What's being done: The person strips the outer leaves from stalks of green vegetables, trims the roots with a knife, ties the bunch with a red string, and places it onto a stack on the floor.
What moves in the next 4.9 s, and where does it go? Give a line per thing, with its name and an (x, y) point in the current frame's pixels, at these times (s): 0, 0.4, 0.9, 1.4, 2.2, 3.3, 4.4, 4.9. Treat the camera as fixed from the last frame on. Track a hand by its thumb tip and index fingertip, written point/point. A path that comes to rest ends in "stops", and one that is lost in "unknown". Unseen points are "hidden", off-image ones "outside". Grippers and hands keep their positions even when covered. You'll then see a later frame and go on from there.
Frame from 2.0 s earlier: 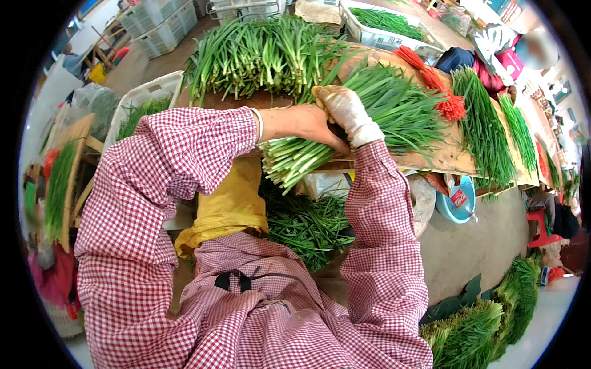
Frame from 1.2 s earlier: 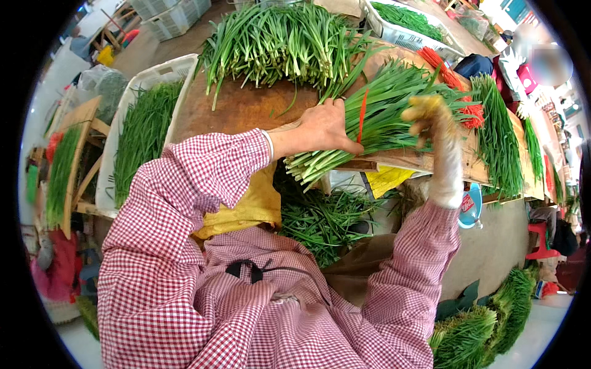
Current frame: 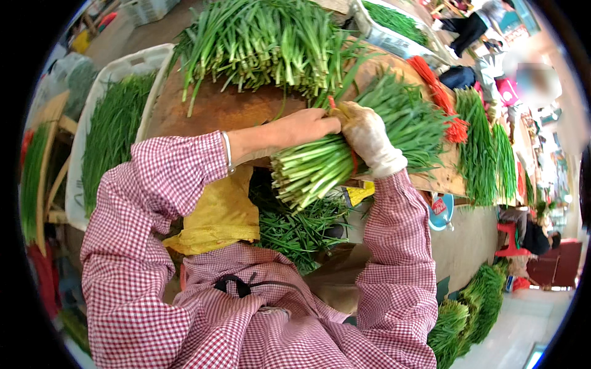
bunch of green chives: (374, 134) (356, 137) (353, 138) (353, 140) (353, 137) (369, 136) (378, 125) (383, 129)
red tie string: (336, 111) (337, 119) (333, 122) (332, 123) (332, 122) (353, 137) (329, 126) (330, 125)
left hand: (341, 128)/(332, 132) (327, 102)/(332, 109) (324, 120)/(327, 114) (329, 122)/(329, 116) (328, 126)/(324, 110) (337, 98)/(333, 92) (324, 111)/(322, 84) (323, 151)/(329, 93)
right hand: (337, 116)/(337, 111) (338, 128)/(344, 129) (337, 131)/(342, 130) (335, 132)/(342, 130) (334, 128)/(341, 130) (343, 110)/(340, 105) (330, 114)/(334, 107) (332, 116)/(335, 111)

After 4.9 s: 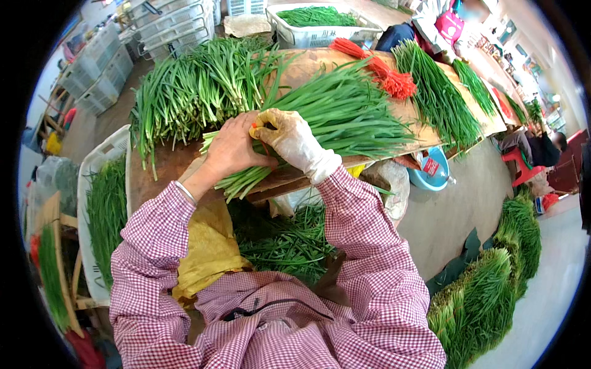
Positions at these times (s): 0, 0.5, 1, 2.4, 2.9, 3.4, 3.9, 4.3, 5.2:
bunch of green chives: (319, 120) (319, 116) (301, 134) (308, 160) (318, 164) (406, 62) (392, 89) (394, 65) (382, 72)
red tie string: (261, 140) (265, 138) (269, 136) (319, 200) (327, 225) (361, 111) (336, 127) (348, 112) (348, 129)
left hand: (272, 165)/(258, 113) (264, 162)/(255, 114) (276, 160)/(260, 108) (287, 201)/(297, 197) (319, 236)/(314, 204) (369, 134)/(362, 58) (345, 145)/(337, 85) (350, 138)/(344, 79) (350, 150)/(340, 102)
right hand: (258, 132)/(260, 126) (253, 142)/(258, 140) (272, 121)/(272, 113) (327, 210)/(333, 190) (319, 229)/(347, 200) (374, 128)/(376, 105) (351, 133)/(355, 117) (357, 133)/(363, 116) (347, 135)/(351, 121)

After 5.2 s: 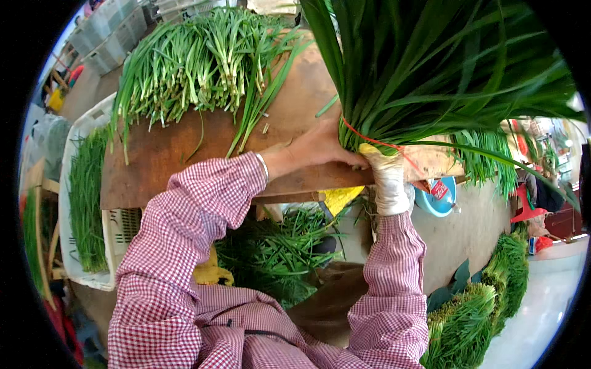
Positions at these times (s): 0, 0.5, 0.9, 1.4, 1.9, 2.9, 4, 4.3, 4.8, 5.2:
bunch of green chives: (420, 78) (430, 81) (446, 79) (449, 58) (454, 67) (250, 6) (269, 120) (290, 132) (289, 126) (279, 127)
red tie string: (365, 137) (363, 137) (371, 147) (365, 148) (375, 147) hidden (332, 168) (327, 171) (328, 179) (333, 182)
left hand: (362, 164)/(361, 103) (352, 159)/(352, 101) (387, 148)/(379, 50) (444, 106)/outside unknown
right hand: (362, 145)/(369, 129) (359, 152)/(363, 140) (398, 150)/(405, 132) (482, 76)/(481, 61) (515, 47)/(504, 43) (287, 11)/outside (371, 106)/(369, 96) (412, 120)/(386, 114) (425, 128)/(423, 117) (390, 156)/(396, 141)

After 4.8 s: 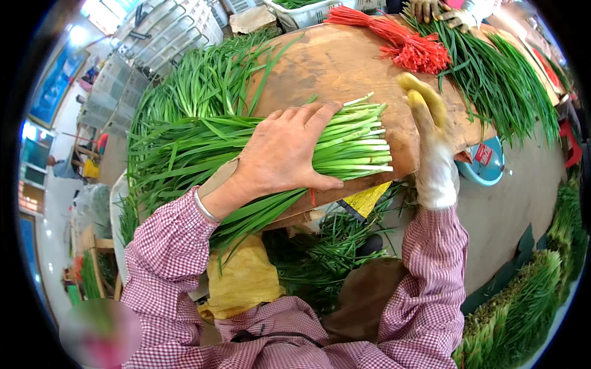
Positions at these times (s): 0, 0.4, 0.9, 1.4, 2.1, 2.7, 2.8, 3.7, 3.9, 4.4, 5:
bunch of green chives: (254, 157) (249, 159) (251, 164) (252, 167) (244, 173) (240, 172) (239, 169) (240, 153) (244, 146) (250, 155) (248, 152)
red tie string: (313, 196) (320, 197) (316, 177) (309, 163) (313, 163) (314, 150) (314, 149) (311, 137) (329, 127) (321, 125) (313, 124)
left hand: (333, 177)/(334, 103) (337, 180)/(335, 104) (335, 185)/(330, 96) (316, 189)/(309, 105) (316, 189)/(309, 109) (306, 174)/(305, 112) (305, 170)/(303, 108) (317, 150)/(311, 87) (324, 157)/(316, 88) (327, 155)/(315, 93) (311, 144)/(310, 95)
right hand: (411, 97)/(408, 83) (376, 149)/(376, 129) (376, 141)/(380, 128) (393, 148)/(398, 138) (376, 125)/(371, 115) (350, 197)/(343, 168) (329, 201)/(328, 171) (296, 166)/(298, 172) (238, 200)/(238, 191) (318, 174)/(318, 143) (308, 154)/(298, 155)

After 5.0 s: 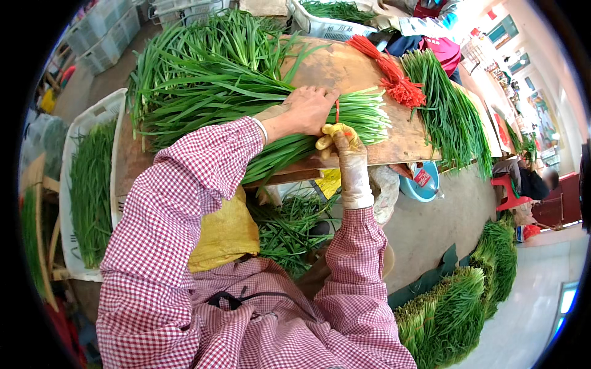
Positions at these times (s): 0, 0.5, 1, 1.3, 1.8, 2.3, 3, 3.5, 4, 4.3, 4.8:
bunch of green chives: (268, 115) (267, 114) (269, 112) (270, 116) (270, 117) (264, 107) (239, 123) (256, 142) (323, 153) (300, 165) (273, 151)
red tie string: (338, 113) (339, 115) (340, 126) (342, 129) (344, 124) (346, 119) (226, 32) (255, 81) (339, 97) (300, 108) (268, 102)
left hand: (324, 127)/(336, 93) (326, 135)/(337, 92) (335, 136)/(351, 93) (334, 144)/(343, 100) (341, 126)/(341, 104) (343, 137)/(344, 91) (212, 84)/(246, 68) (242, 131)/(261, 118) (306, 159)/(286, 105) (267, 151)/(284, 146) (227, 119)/(243, 107)
right hand: (337, 130)/(326, 129) (341, 130)/(328, 137) (344, 137)/(330, 141) (349, 140)/(336, 143) (363, 102)/(353, 105) (359, 198)/(358, 180) (285, 250)/(285, 243) (366, 186)/(396, 131) (323, 211)/(340, 181) (300, 224)/(342, 191) (290, 249)/(294, 236)

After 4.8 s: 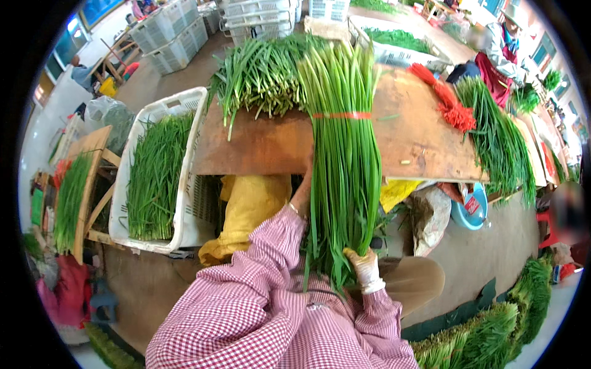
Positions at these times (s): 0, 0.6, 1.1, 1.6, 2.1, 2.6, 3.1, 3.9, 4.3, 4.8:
bunch of green chives: (344, 157) (315, 136) (315, 136) (340, 104) (306, 144) (287, 137) (293, 130) (351, 158) (404, 189) (472, 224)
red tie string: (342, 115) (257, 61) (259, 61) (271, 52) (252, 49) (227, 78) (246, 70) (356, 103) (453, 141) (556, 193)
left hand: (312, 122)/(321, 117) (257, 92)/(273, 83) (267, 90)/(275, 80) (297, 95)/(300, 82) (244, 99)/(256, 83) (229, 101)/(248, 89) (235, 105)/(258, 92) (309, 131)/(333, 128) (326, 139)/(327, 118) (414, 170)/(413, 127)
right hand: (346, 250)/(351, 240) (338, 262)/(342, 263) (349, 271)/(345, 269) (352, 183)/(401, 146) (369, 175)/(352, 173) (405, 237)/(399, 234) (407, 248)/(399, 240) (357, 209)/(406, 163) (396, 280)/(457, 257) (421, 334)/(494, 320)

